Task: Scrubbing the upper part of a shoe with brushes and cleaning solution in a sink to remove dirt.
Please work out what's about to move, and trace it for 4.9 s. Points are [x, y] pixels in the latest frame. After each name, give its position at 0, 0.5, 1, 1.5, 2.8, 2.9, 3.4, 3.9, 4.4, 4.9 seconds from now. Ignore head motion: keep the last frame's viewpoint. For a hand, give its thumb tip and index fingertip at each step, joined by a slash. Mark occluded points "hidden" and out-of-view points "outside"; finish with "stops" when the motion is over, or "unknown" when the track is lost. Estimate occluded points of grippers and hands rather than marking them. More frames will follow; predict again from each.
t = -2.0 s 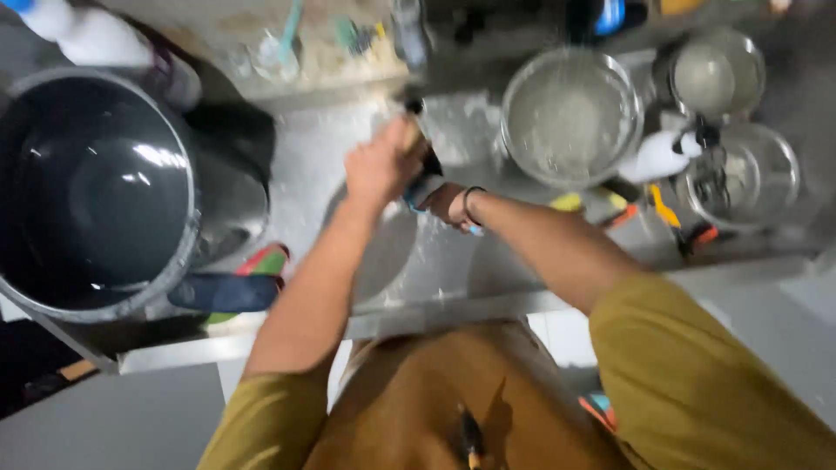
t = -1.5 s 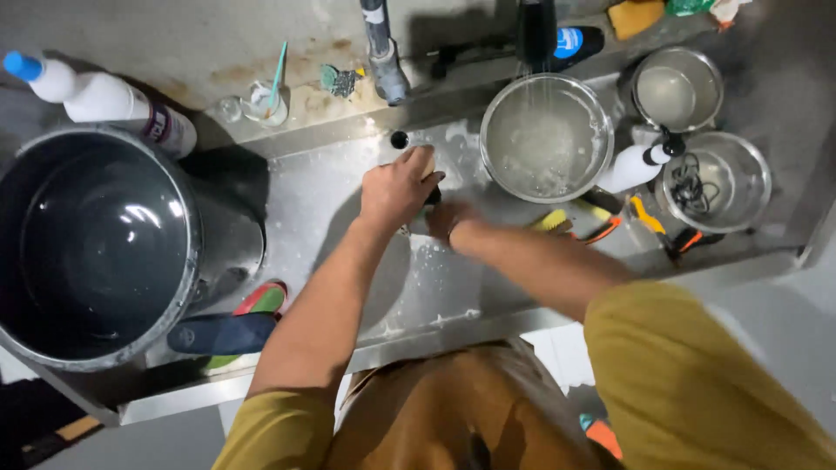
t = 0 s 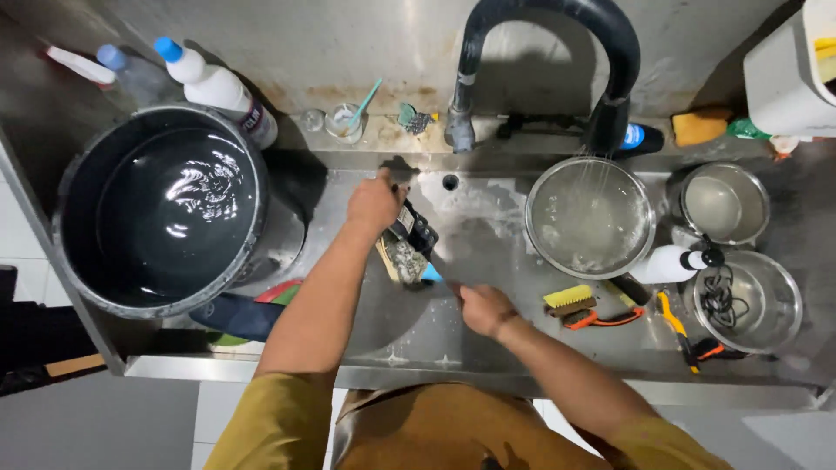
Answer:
black sneaker with tan sole: [406, 242] [411, 282] [414, 284] [422, 290] [409, 284] [403, 273] [420, 273] [410, 257] [404, 260] [402, 267]
blue long-handled brush: [444, 283] hidden hidden hidden [441, 283] [433, 284] [430, 290] [427, 296] [430, 273] [427, 299]
left hand: [402, 192]/[387, 184] [409, 226]/[398, 226] [406, 230]/[398, 230] [413, 238]/[395, 237] [413, 293]/[415, 251] [410, 285]/[411, 248] [430, 288]/[436, 252] [417, 244]/[405, 220] [413, 264]/[404, 230] [403, 278]/[404, 227]
right hand: [465, 294]/[460, 296] [448, 298]/[445, 304] [440, 287]/[431, 281] [461, 302]/[451, 299] [458, 307]/[442, 294] [455, 306]/[441, 294] [453, 323]/[451, 322] [444, 317]/[445, 322] [438, 296]/[437, 306] [445, 303]/[439, 306]

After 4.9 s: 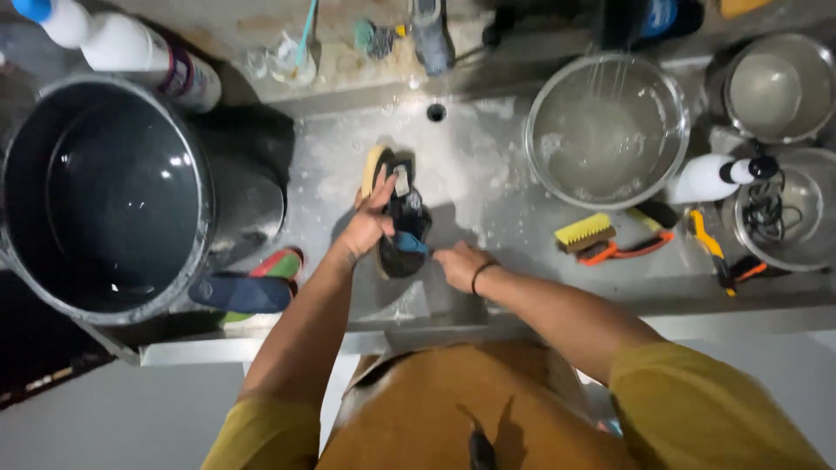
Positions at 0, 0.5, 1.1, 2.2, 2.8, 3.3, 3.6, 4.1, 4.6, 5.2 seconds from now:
blue long-handled brush: [423, 248] [425, 241] [438, 229] [538, 176] [413, 245] [407, 226] [410, 232] [426, 206] [435, 225] [430, 208]
left hand: [400, 224]/[392, 166] [406, 224]/[401, 170] [424, 214]/[409, 161] [391, 207]/[392, 170] [392, 207]/[392, 173] [386, 205]/[388, 172] [388, 206]/[389, 172] [412, 207]/[410, 173] [419, 205]/[417, 175] [406, 191]/[372, 153]
right hand: [443, 251]/[438, 254] [438, 255]/[442, 260] [460, 248]/[462, 254] [549, 192]/[551, 191] [419, 253]/[427, 260] [415, 230]/[412, 232] [420, 249]/[418, 248] [440, 238]/[445, 239] [453, 253]/[455, 258] [451, 250]/[451, 250]

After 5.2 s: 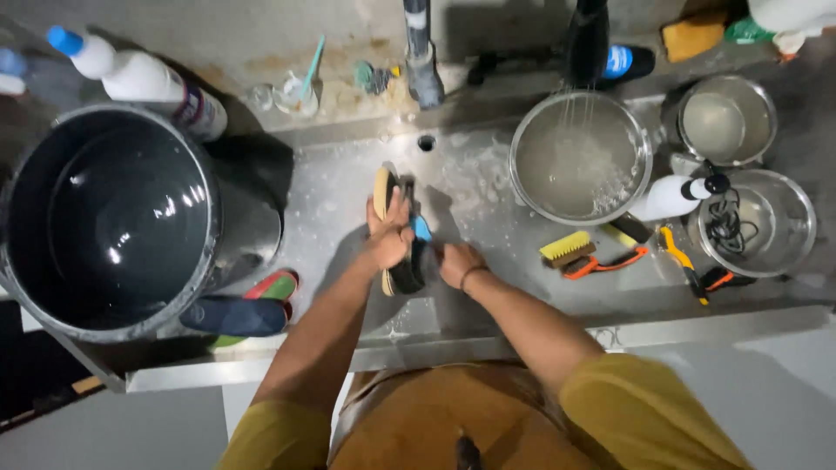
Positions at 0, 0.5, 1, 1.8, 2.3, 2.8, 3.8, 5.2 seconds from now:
blue long-handled brush: [428, 238] [435, 269] [416, 267] [421, 259] [423, 254] [437, 260] [436, 231] [458, 279]
left hand: [405, 223]/[373, 188] [412, 234]/[406, 202] [392, 225]/[382, 194] [394, 233]/[396, 196] [402, 225]/[393, 198] [408, 221]/[374, 191] [379, 219]/[399, 197] [385, 230]/[374, 196]
right hand: [449, 277]/[448, 278] [453, 283]/[449, 284] [427, 282]/[430, 285] [402, 213]/[407, 234] [437, 269]/[436, 272] [452, 275]/[451, 278] [451, 266]/[454, 273] [473, 283]/[468, 282]

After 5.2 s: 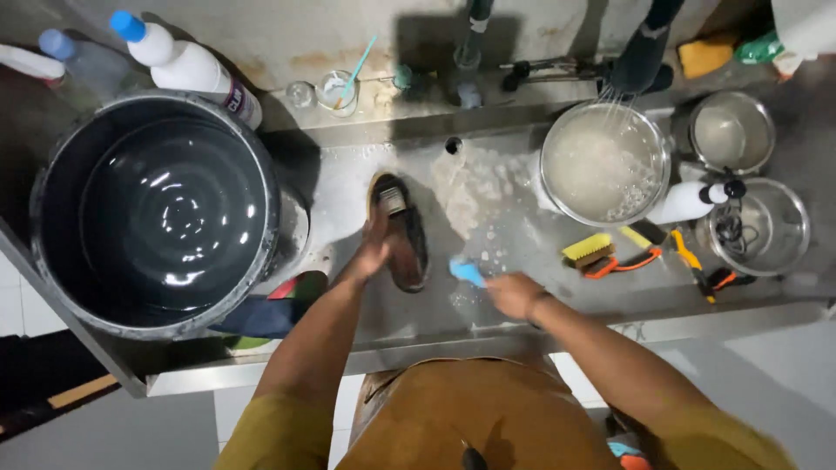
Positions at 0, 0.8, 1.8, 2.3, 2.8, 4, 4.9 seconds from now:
black sneaker with tan sole: [398, 231] [449, 218] [463, 200] [470, 197] [460, 204] stops
blue long-handled brush: [479, 279] hidden [556, 257] stops
left hand: [401, 232]/[391, 198] [461, 218]/[446, 182] [458, 223]/[431, 214] [468, 198]/[463, 196] [499, 207]/[487, 200] [497, 214]/[489, 213] [449, 212]/[409, 194]
right hand: [494, 283]/[487, 283] [491, 255]/[473, 245] [601, 146]/[600, 146] [584, 144]/[575, 149] [576, 143]/[560, 152] [598, 138]/[591, 141] [585, 155]/[585, 151]

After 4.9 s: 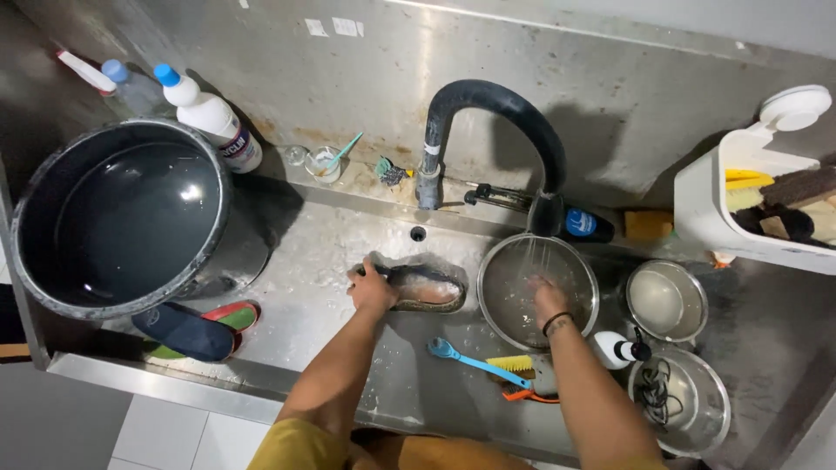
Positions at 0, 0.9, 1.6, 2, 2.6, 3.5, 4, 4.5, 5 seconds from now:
black sneaker with tan sole: [411, 286] [401, 261] [397, 276] [399, 298] [410, 297] [408, 286] [421, 303] [418, 307] [391, 285]
left hand: [395, 289]/[365, 262] [394, 279]/[381, 263] [377, 282]/[322, 252] [385, 297]/[350, 262] [395, 290]/[356, 275] [380, 290]/[333, 245] [399, 304]/[361, 249] [392, 309]/[357, 258] [377, 303]/[380, 297]
right hand: [531, 276]/[533, 273] [437, 300]/[444, 257] [445, 306]/[450, 263] [540, 274]/[540, 274] [507, 273]/[498, 276] [479, 297]/[478, 286] [429, 298]/[443, 263] [435, 299]/[434, 269] [469, 242]/[444, 250]

